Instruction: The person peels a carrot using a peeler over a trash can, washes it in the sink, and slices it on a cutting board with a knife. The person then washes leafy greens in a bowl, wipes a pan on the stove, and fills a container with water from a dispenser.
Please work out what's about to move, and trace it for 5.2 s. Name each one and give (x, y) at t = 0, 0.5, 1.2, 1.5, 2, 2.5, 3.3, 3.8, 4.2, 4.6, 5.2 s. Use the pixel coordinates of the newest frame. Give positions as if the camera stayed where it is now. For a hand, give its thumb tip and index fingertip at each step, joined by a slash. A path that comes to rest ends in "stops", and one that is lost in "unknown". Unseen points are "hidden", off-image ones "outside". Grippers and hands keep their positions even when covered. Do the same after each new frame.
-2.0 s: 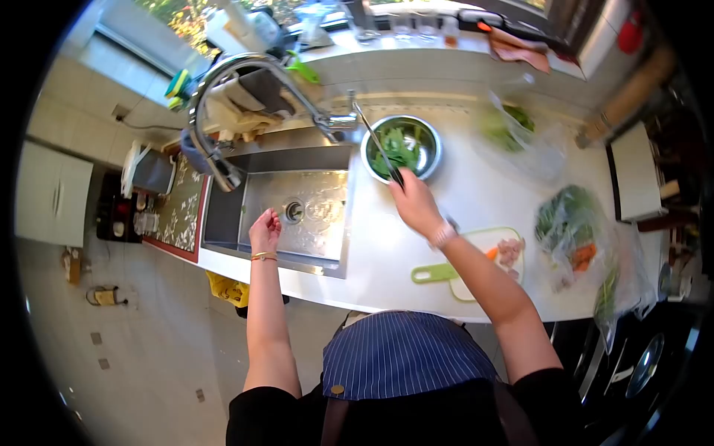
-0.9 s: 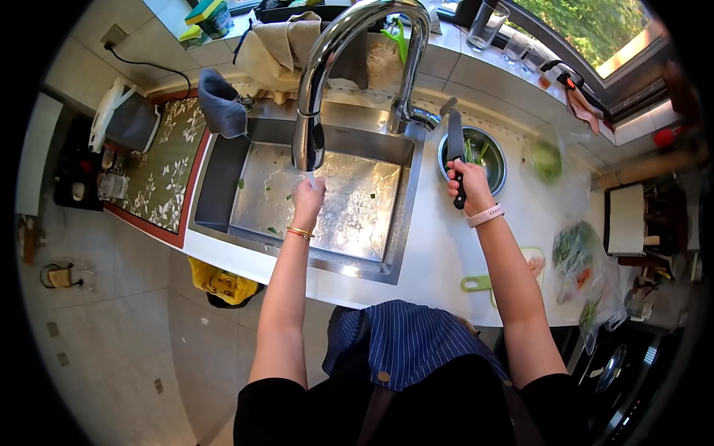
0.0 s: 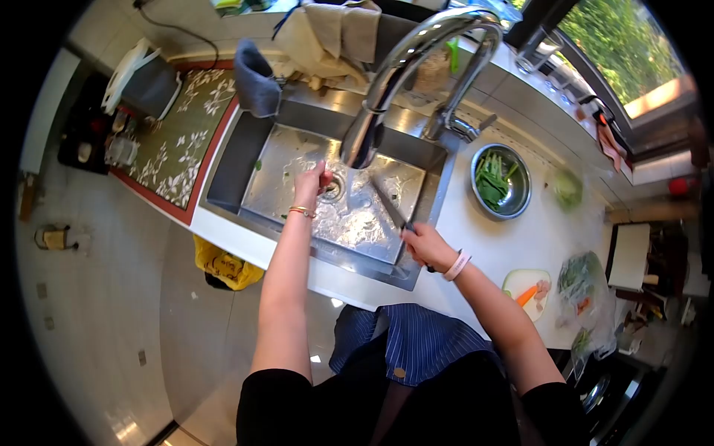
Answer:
black-handled kitchen knife: (396, 216) (488, 148) (531, 205) (527, 188) (556, 249) (565, 216) (531, 203) (475, 236) (512, 296) (555, 310) (545, 305)
steel bowl of leafy greens: (501, 181) (501, 181) (499, 177) (493, 171) (517, 235) (529, 191) (492, 177) stops
gray dishcloth: (257, 81) (257, 81) (287, 147) (429, 251) (470, 136) (487, 152) (203, 92) (241, 67) stops
peeled carrot: (527, 295) (527, 295) (527, 295) (527, 295) (527, 295) (527, 295) (527, 295) (527, 295) (527, 295) (529, 295) (543, 310)
left hand: (326, 165)/(328, 174) (302, 162)/(302, 154) (299, 140)/(292, 147) (442, 269)/(434, 251) (486, 151)/(484, 133) (498, 190)/(504, 172) (204, 76)/(205, 70) (263, 94)/(255, 91) (425, 274)/(432, 257) (532, 303)/(533, 295) (549, 322)/(551, 311)
right hand: (401, 236)/(405, 246) (483, 158)/(481, 169) (511, 204)/(511, 214) (509, 201)/(509, 206) (536, 259)/(538, 262) (543, 225)/(544, 228) (520, 210)/(515, 217) (474, 255)/(474, 252) (507, 325)/(509, 324) (552, 331)/(550, 333) (545, 324)/(544, 323)

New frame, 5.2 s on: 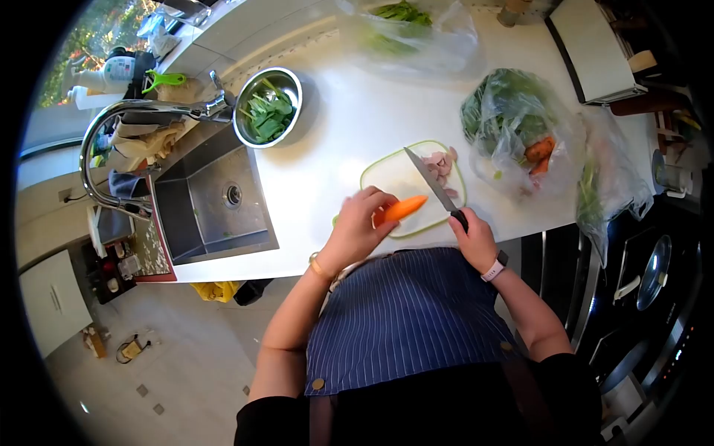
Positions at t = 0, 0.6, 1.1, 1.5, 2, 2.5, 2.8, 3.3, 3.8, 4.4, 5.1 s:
black-handled kitchen knife: (438, 190) (432, 206) (412, 191) (425, 206) (422, 203) (418, 201) (423, 194) (411, 197) (420, 204) stops
peeled carrot: (399, 210) (406, 196) (408, 196) (407, 197) (406, 196) (409, 198) (408, 197) (408, 198) (406, 198) stops
left hand: (399, 228)/(400, 210) (395, 208)/(404, 191) (397, 205)/(405, 190) (399, 204)/(405, 191) (396, 205)/(404, 191) (397, 204)/(405, 190) (395, 205)/(403, 191) stops
right hand: (451, 219)/(457, 216) (452, 231)/(464, 229) (431, 214)/(444, 213) (446, 232)/(460, 231) (444, 228)/(458, 228) (437, 226)/(449, 224) (437, 222)/(449, 224) (429, 223)/(443, 221) (437, 233)/(450, 231) stops

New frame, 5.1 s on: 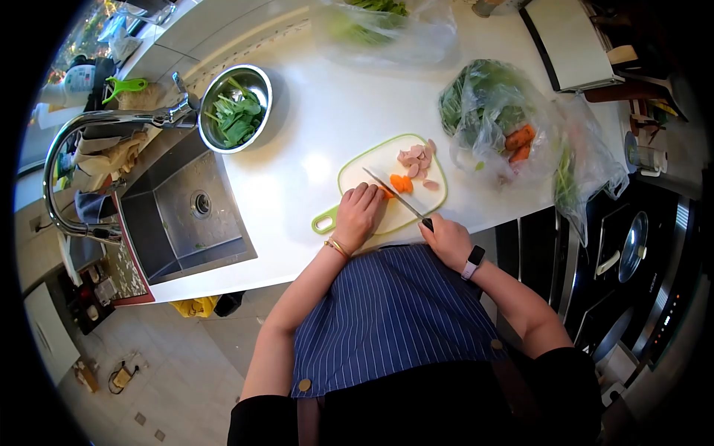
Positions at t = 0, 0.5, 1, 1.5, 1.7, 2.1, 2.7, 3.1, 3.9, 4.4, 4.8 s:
black-handled kitchen knife: (402, 200) (388, 190) (399, 201) (401, 202) (397, 202) (389, 183) (392, 194) (398, 201) (397, 200) (399, 192) (388, 196)
right hand: (421, 225)/(433, 225) (410, 213)/(425, 214) (422, 228)/(434, 226) (420, 228)/(433, 227) (422, 229)/(435, 224) (408, 209)/(421, 208) (414, 220)/(426, 217) (421, 228)/(433, 225) (420, 227)/(433, 224) (416, 218)/(430, 224) (411, 224)/(423, 222)

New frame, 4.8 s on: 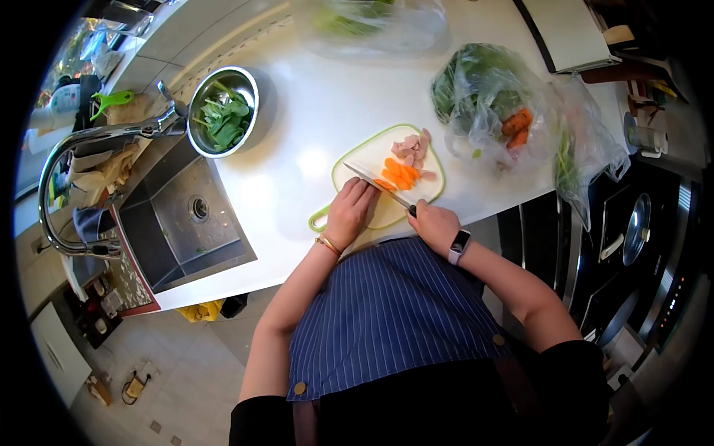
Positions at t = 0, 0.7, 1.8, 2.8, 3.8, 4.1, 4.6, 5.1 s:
right hand: (409, 217)/(422, 214) (412, 220)/(425, 218) (408, 207)/(422, 210) (407, 215)/(421, 218) (415, 221)/(426, 221) (402, 214)/(415, 212) (414, 222)/(427, 224) (395, 205)/(408, 207)

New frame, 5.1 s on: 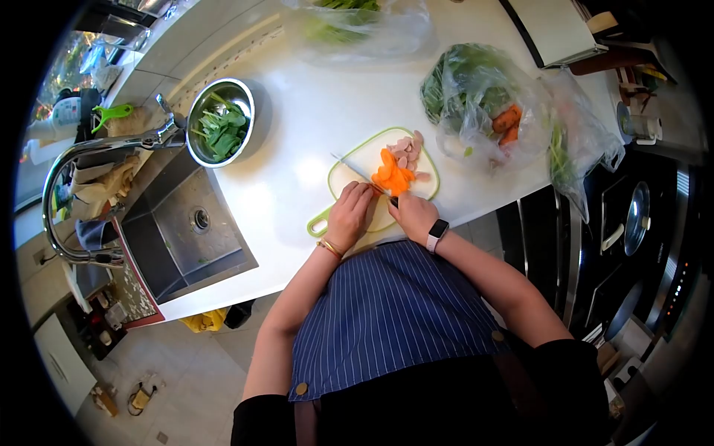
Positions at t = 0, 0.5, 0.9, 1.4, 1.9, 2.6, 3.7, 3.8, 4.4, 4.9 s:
black-handled kitchen knife: (370, 182) (383, 195) (376, 187) (382, 196) (380, 186) (366, 186) (367, 187) (376, 186) (365, 189) (376, 200)
right hand: (391, 207)/(404, 208) (407, 222)/(419, 223) (394, 212)/(408, 214) (404, 221)/(418, 225) (395, 211)/(406, 216) (385, 208)/(400, 212) (390, 212)/(402, 216) (391, 211)/(404, 219) (386, 215)/(400, 217) (398, 224)/(413, 232)

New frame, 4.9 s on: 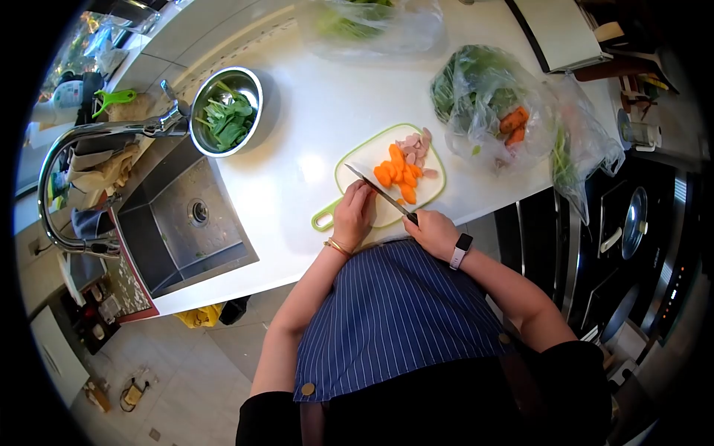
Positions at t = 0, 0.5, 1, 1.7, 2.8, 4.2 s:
black-handled kitchen knife: (384, 195) (369, 183) (385, 196) (378, 190) (376, 195) (411, 188)
left hand: (374, 194)/(370, 187) (374, 193)/(372, 186) (373, 196)/(369, 189) (372, 196)/(370, 189) (363, 205)/(365, 195) (315, 199)/(304, 185)
right hand: (405, 220)/(419, 228) (388, 207)/(402, 213) (404, 219)/(417, 229) (397, 215)/(410, 224) (394, 218)/(408, 221) (444, 214)/(449, 203)

